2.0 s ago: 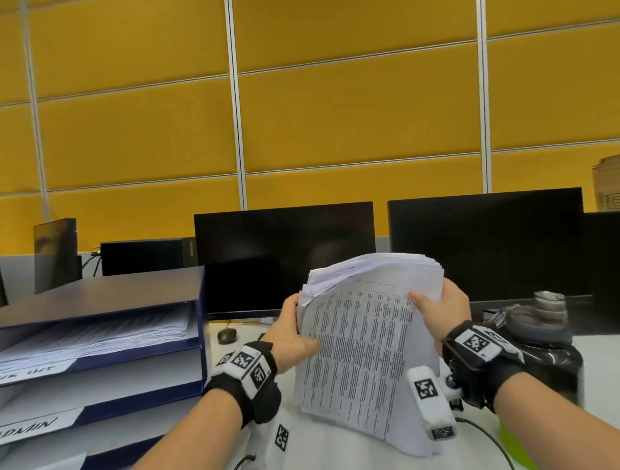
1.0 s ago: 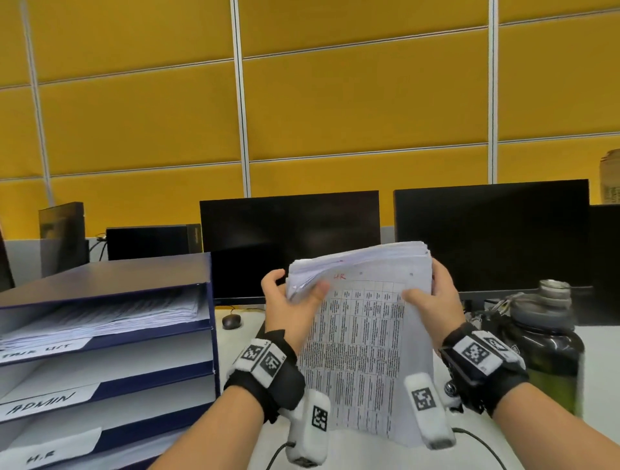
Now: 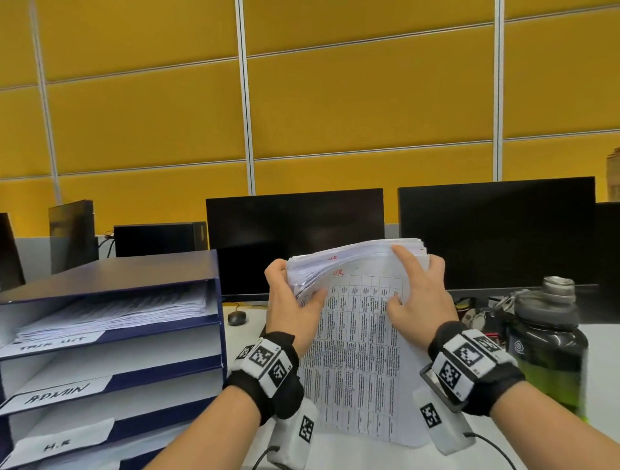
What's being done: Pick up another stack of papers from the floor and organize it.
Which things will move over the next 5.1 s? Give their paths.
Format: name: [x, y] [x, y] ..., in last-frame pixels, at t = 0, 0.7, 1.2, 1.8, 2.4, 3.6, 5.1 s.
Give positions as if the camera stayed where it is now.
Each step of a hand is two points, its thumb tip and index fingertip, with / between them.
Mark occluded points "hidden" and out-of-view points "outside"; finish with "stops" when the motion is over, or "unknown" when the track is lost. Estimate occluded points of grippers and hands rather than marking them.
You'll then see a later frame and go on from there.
stack of printed papers marked HR: [358, 341] [358, 345] [361, 348] [361, 329] [355, 336] [343, 328] [364, 360]
left hand: [323, 287]/[292, 262] [304, 272]/[314, 262] [304, 269]/[306, 261] [312, 255]/[293, 239] [315, 267]/[303, 269] [287, 280]/[286, 279] [293, 306]/[285, 305]
right hand: [389, 295]/[393, 245] [393, 290]/[395, 253] [396, 287]/[397, 255] [402, 270]/[410, 253] [391, 294]/[402, 275] [407, 321]/[422, 300] [395, 312]/[394, 286]

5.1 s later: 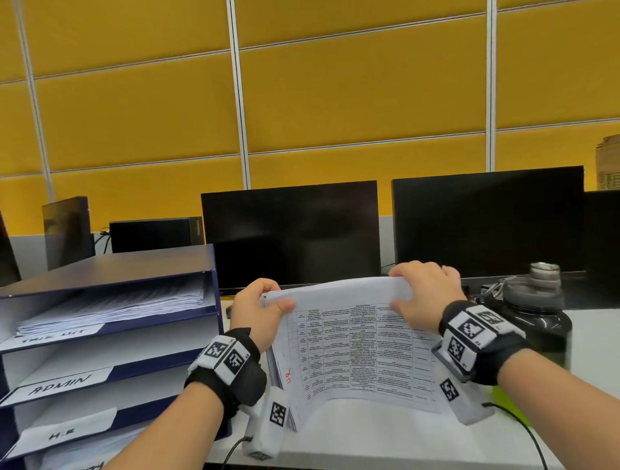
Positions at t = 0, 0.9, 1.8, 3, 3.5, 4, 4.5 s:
stack of printed papers marked HR: [358, 347] [372, 306] [347, 284] [339, 326] [336, 314] [341, 320] [332, 308]
left hand: [289, 297]/[281, 296] [309, 285]/[276, 274] [310, 258]/[304, 256] [290, 266]/[281, 266] [284, 260]/[281, 263] [295, 316]/[288, 308] [270, 334]/[273, 316]
right hand: [388, 300]/[387, 276] [411, 286]/[414, 274] [383, 290]/[389, 272] [372, 300]/[393, 268] [370, 292]/[383, 270] [379, 332]/[385, 301] [377, 341]/[379, 314]

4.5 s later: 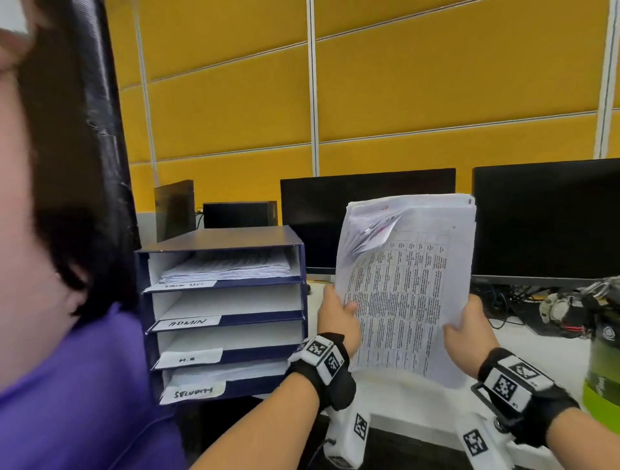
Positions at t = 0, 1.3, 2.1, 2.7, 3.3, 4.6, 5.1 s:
stack of printed papers marked HR: [405, 289] [205, 443] [208, 438] [236, 399] [220, 376] [221, 356] [215, 360]
left hand: [345, 306]/[348, 290] [147, 453]/[139, 443] [153, 439]/[126, 403] [183, 396]/[180, 360] [150, 398]/[155, 406] [166, 360]/[156, 373] [173, 390]/[182, 353]
right hand: [450, 326]/[453, 300] [270, 457]/[272, 424] [283, 444]/[285, 418] [302, 388]/[290, 365] [282, 364]/[283, 347] [273, 364]/[283, 341] [248, 397]/[244, 354]

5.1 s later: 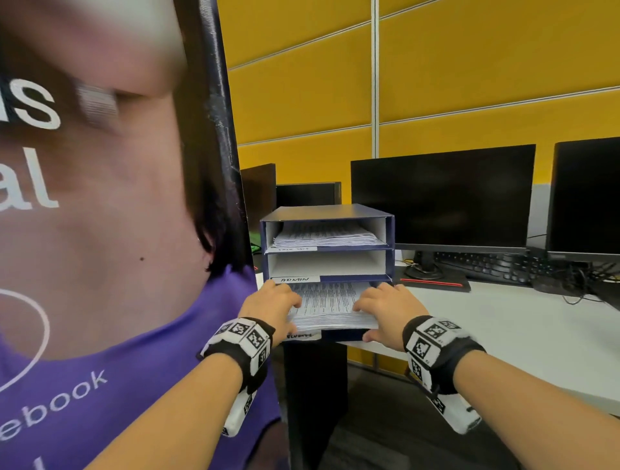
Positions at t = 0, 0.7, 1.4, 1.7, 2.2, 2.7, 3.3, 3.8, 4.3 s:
stack of printed papers marked HR: [330, 305] [328, 307] [325, 296] stops
left hand: [298, 326]/[300, 300] [298, 330]/[295, 319] [281, 307]/[287, 309] [280, 304]/[289, 305] [277, 305]/[287, 302] [270, 327]/[278, 304] [276, 330]/[274, 286] [279, 327]/[284, 301] [278, 330]/[284, 298]
right hand: [358, 334]/[349, 304] [357, 331]/[354, 312] [368, 304]/[357, 300] [359, 295]/[352, 295] [364, 304]/[351, 298] [376, 314]/[365, 307] [371, 324]/[359, 305] [382, 324]/[370, 311] [377, 327]/[364, 311]

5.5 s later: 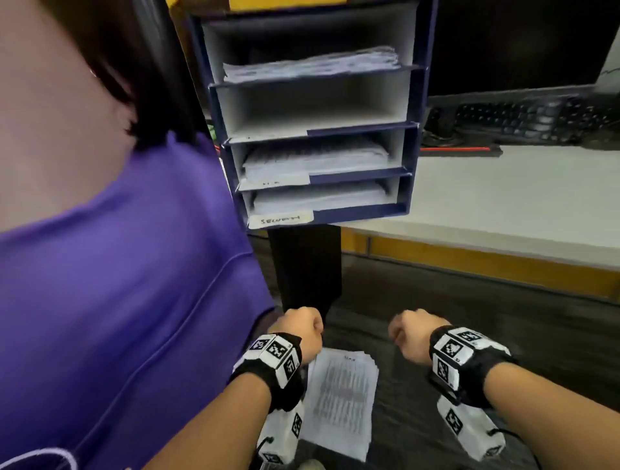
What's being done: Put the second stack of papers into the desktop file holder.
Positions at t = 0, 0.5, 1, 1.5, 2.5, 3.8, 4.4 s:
stack of printed papers marked ADMIN: [340, 400] [340, 400] [336, 392] [333, 398] [327, 374] [491, 122] [587, 84]
left hand: [311, 330]/[324, 334] [309, 401]/[313, 395] [304, 419]/[309, 417] [298, 444]/[301, 442] [292, 410]/[296, 408] [421, 124]/[403, 116] [524, 69]/[473, 41]
right hand: [402, 341]/[388, 339] [364, 394]/[373, 387] [333, 408]/[346, 411] [334, 429]/[352, 436] [350, 385]/[350, 377] [547, 171]/[543, 139] [608, 96]/outside

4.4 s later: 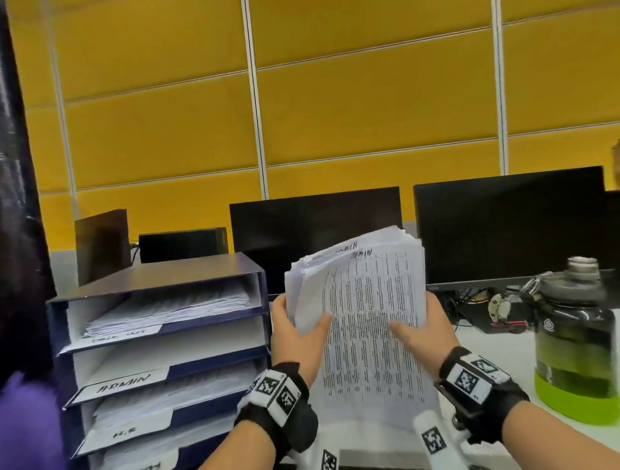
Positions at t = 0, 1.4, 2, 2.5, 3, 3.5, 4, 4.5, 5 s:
stack of printed papers marked ADMIN: [363, 329] [362, 325] [363, 326] [368, 329] [393, 322] [387, 317] stops
left hand: [330, 312]/[296, 291] [319, 284]/[289, 255] [314, 267]/[315, 260] [309, 263]/[313, 260] [343, 268]/[325, 263] [339, 280]/[317, 272] [337, 285]/[312, 274] [327, 258]/[333, 262] [328, 252]/[333, 255]
right hand: [389, 323]/[403, 293] [389, 270]/[380, 245] [385, 263]/[376, 232] [387, 286]/[388, 270] [425, 288]/[423, 271] [411, 300]/[424, 265] [415, 307]/[416, 279] stops

